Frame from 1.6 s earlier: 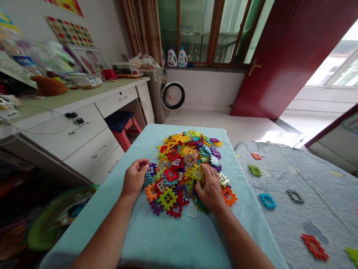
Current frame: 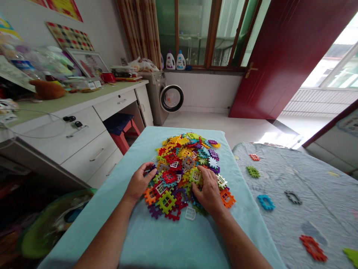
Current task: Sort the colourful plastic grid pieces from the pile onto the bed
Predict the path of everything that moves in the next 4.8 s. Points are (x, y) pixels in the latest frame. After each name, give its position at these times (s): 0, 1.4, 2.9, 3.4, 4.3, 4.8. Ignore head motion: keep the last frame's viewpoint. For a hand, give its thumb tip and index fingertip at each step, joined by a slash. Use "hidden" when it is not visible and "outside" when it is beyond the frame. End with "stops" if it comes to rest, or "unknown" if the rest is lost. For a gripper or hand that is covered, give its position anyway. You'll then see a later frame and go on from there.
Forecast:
lime piece with white window: (195, 176) (199, 175) (283, 219) outside (353, 256) outside
left hand: (158, 170)/(155, 165) (154, 168)/(152, 166) (151, 170)/(148, 164) (150, 170)/(147, 166) stops
right hand: (195, 183)/(196, 168) (195, 180)/(200, 167) (276, 215)/(283, 209) (344, 249)/outside (344, 255)/outside (348, 257)/outside

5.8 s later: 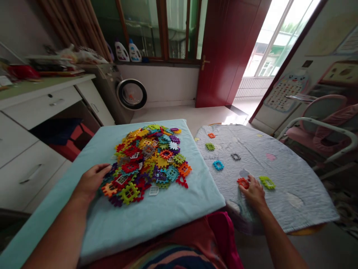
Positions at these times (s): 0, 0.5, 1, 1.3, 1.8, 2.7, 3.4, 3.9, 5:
olive green piece with white window: (179, 158) (179, 158) (179, 158) (179, 158) (179, 158) (179, 156) (212, 152) (210, 146) (208, 147)
lime four-hole grid piece: (130, 193) (130, 193) (130, 193) (130, 193) (130, 192) (127, 190) (124, 187) (124, 187) (124, 184)
left hand: (112, 166)/(111, 166) (115, 173)/(113, 168) (115, 174)/(115, 171) (115, 175)/(116, 172) (128, 193)/(126, 182) (130, 196)/(128, 181) (128, 192)/(123, 177) (126, 193)/(121, 178) (127, 190)/(121, 176)
right hand: (241, 183)/(246, 176) (196, 169)/(197, 161) (168, 165)/(166, 161) (168, 166)/(167, 164) (191, 156)/(190, 151) (180, 161)/(184, 149) (209, 153)/(214, 151) (210, 150)/(214, 147) (215, 165)/(219, 159)

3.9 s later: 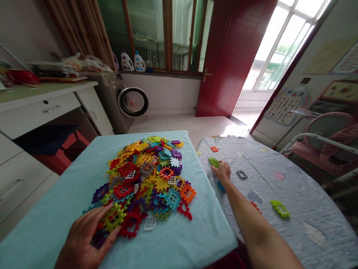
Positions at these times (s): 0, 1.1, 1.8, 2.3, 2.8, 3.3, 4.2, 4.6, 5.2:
lime four-hole grid piece: (114, 217) (113, 215) (143, 201) (156, 189) (157, 188) (157, 190) hidden hidden (158, 190)
red grid piece: (123, 191) (123, 191) (123, 191) (123, 191) (123, 191) (123, 191) (138, 196) (148, 190) (182, 186)
red piece with white window: hidden hidden hidden (103, 214) (114, 205) (110, 207) (120, 211) hidden hidden
light blue grid piece: hidden hidden hidden hidden hidden hidden hidden (131, 198) (121, 198)
left hand: (115, 226)/(110, 206) (116, 225)/(110, 206) (144, 212)/(135, 188) (117, 205)/(110, 192) (105, 201)/(105, 193) (98, 203)/(98, 203) (133, 205)/(135, 191) (133, 198)/(135, 190) (119, 196)/(119, 185)
right hand: (213, 166)/(218, 162) (220, 185)/(223, 177) (149, 215)/(138, 190) (156, 198)/(157, 179) (157, 198)/(160, 180) (158, 198)/(159, 184) (142, 207)/(133, 188) (150, 196)/(143, 193) (182, 194)/(185, 176)

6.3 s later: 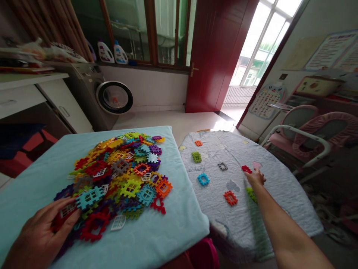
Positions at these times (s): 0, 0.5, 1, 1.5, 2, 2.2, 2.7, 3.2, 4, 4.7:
red piece with white window: hidden hidden (64, 212) (51, 220) (28, 230) (15, 230) (17, 224) outside (46, 231) (140, 190)
light blue grid piece: hidden hidden (89, 199) (84, 202) (77, 204) (71, 207) (74, 208) (74, 208) (83, 202) (89, 199)
right hand: (244, 170)/(252, 168) (245, 169)/(252, 166) (247, 190)/(256, 185) (250, 195)/(255, 188) (193, 174)/(197, 162) (148, 183)/(149, 174) (132, 191)/(133, 184) (136, 191)/(135, 185) (104, 219)/(92, 200) (155, 196)/(153, 176)

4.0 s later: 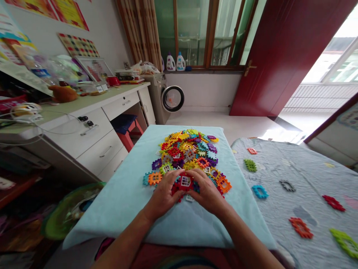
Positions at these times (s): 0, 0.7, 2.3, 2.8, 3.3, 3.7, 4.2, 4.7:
red piece with white window: (185, 182) (222, 178) (335, 202) stops
light blue grid piece: (171, 173) (170, 172) hidden (159, 169) (162, 170) (165, 168) stops
left hand: (185, 189)/(185, 171) (170, 178)/(165, 166) unknown
right hand: (188, 189)/(183, 173) (222, 188)/(222, 170) (327, 201)/(342, 202) (324, 198)/(338, 203) (313, 180)/(328, 178) (232, 173)/(228, 166) (225, 167)/(219, 161) (224, 167)/(220, 164)

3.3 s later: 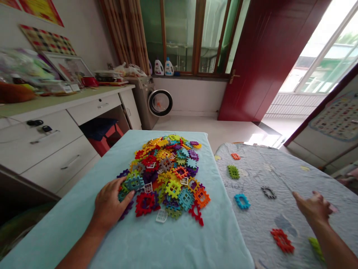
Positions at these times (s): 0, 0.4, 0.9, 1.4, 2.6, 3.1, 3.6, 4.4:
light blue grid piece: (134, 183) (138, 181) (140, 182) (139, 183) (135, 195) stops
left hand: (131, 189)/(126, 178) (130, 187)/(127, 178) (134, 190)/(133, 179) (132, 189)/(131, 179) (162, 152)/(165, 142) (154, 160)/(159, 158) (149, 173)/(157, 168) (140, 170)/(145, 166)
right hand: (291, 186)/(303, 182) (210, 185)/(206, 176) (205, 177)/(200, 170) (204, 176)/(200, 173) (201, 175)/(198, 176) stops

